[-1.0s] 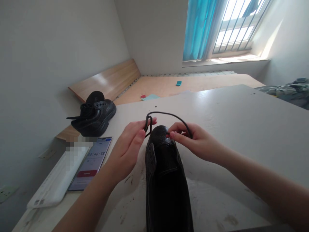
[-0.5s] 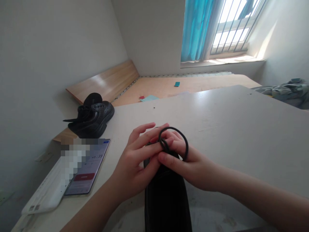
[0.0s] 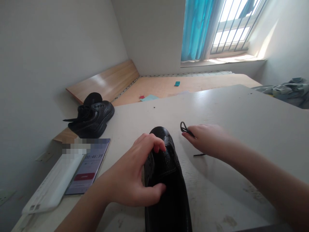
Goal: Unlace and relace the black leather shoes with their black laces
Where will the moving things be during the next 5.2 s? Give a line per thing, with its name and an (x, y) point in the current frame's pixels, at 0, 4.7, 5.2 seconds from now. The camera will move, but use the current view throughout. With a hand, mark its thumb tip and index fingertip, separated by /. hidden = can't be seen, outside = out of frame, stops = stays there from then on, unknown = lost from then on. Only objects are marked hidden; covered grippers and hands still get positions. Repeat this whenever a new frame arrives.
black leather shoe: (166, 180) (162, 193) (157, 192)
black shoelace: (187, 131) (192, 143) (192, 143)
left hand: (155, 180)/(165, 155) (165, 156)/(171, 152) (166, 157)/(174, 150)

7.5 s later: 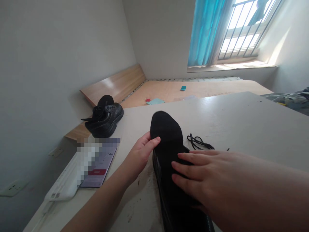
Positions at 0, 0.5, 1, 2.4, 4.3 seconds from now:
black leather shoe: (163, 187) (163, 187) (163, 187) (163, 187) (175, 192)
black shoelace: (200, 143) (200, 143) (200, 143) (168, 155) (172, 163)
black insole: (173, 158) (180, 174) (190, 183) (183, 184) (180, 153)
left hand: (162, 136)/(166, 131) (161, 144)/(167, 131) (173, 173)/(186, 170) (153, 141)/(161, 140) (153, 148)/(170, 155)
right hand: (185, 193)/(170, 176) outside (211, 182)/(190, 159) (177, 166)/(170, 161) (182, 215)/(191, 185)

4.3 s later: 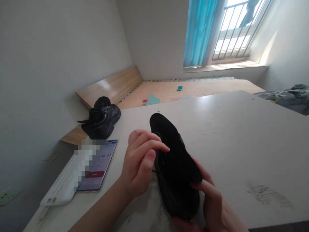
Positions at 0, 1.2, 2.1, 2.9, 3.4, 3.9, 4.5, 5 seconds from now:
black leather shoe: (173, 188) hidden (128, 113) (119, 118) (110, 122) stops
black leather shoe: (101, 122) (100, 111) (99, 119) (116, 98) (132, 106) (163, 127) (184, 173) (185, 180)
black shoelace: hidden hidden hidden hidden hidden (160, 116) (174, 144) (176, 157)
black insole: (175, 148) hidden (123, 103) (113, 103) (106, 103) stops
black insole: (101, 104) (102, 103) (97, 100) (110, 70) (128, 82) (161, 106) (173, 129) (174, 145)
left hand: (150, 146)/(168, 153) (120, 123)/(112, 115) (100, 128)/(91, 124) (117, 119)/(107, 111) (127, 124)/(121, 116) (165, 146)/(159, 137) (177, 208)/(200, 198) (149, 132)/(149, 125)

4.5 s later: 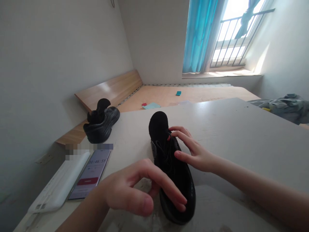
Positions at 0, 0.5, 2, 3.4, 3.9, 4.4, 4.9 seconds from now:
black leather shoe: (175, 180) (177, 188) stops
black shoelace: (164, 152) (166, 164) (204, 154) (219, 143) stops
black insole: (162, 139) (162, 155) (166, 162) (158, 147) (173, 143) (182, 173) (187, 170)
left hand: (163, 216)/(190, 207) (144, 137)/(145, 130) (155, 145)/(159, 141) (146, 144)/(150, 133) (135, 135)/(131, 111) (157, 156)/(156, 127) (154, 153)/(159, 147)
right hand: (172, 154)/(168, 141) (171, 165)/(174, 166) (202, 137)/(207, 140) (186, 137)/(185, 140) (183, 155)/(169, 146) (179, 147)/(186, 154) (178, 149)/(194, 155)

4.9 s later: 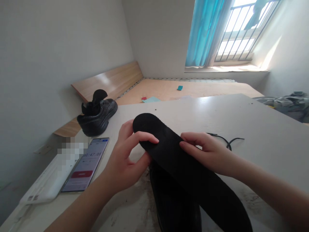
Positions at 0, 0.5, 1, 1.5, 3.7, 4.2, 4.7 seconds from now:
black leather shoe: (173, 200) (173, 200) (173, 200) (173, 200) (177, 193) (184, 196) (183, 198)
black insole: (186, 168) (186, 173) (181, 170) (173, 167) outside hidden hidden
left hand: (151, 148)/(156, 143) (156, 160)/(136, 112) (156, 160)/(144, 112) (160, 162)/(150, 117) (165, 137)/(167, 137) (164, 137)/(168, 138) (162, 136)/(166, 136)
right hand: (178, 144)/(195, 151) (177, 150)/(195, 157) (175, 156)/(187, 160) (162, 198)/(169, 156) (178, 177)/(165, 163) (171, 172)/(161, 166) unknown

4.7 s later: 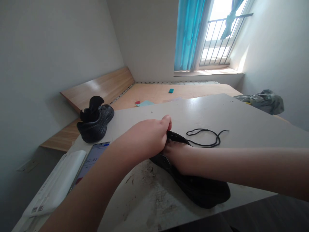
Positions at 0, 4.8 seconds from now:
black leather shoe: (185, 180) (189, 189)
left hand: (163, 132)/(166, 133) (168, 140)/(173, 133)

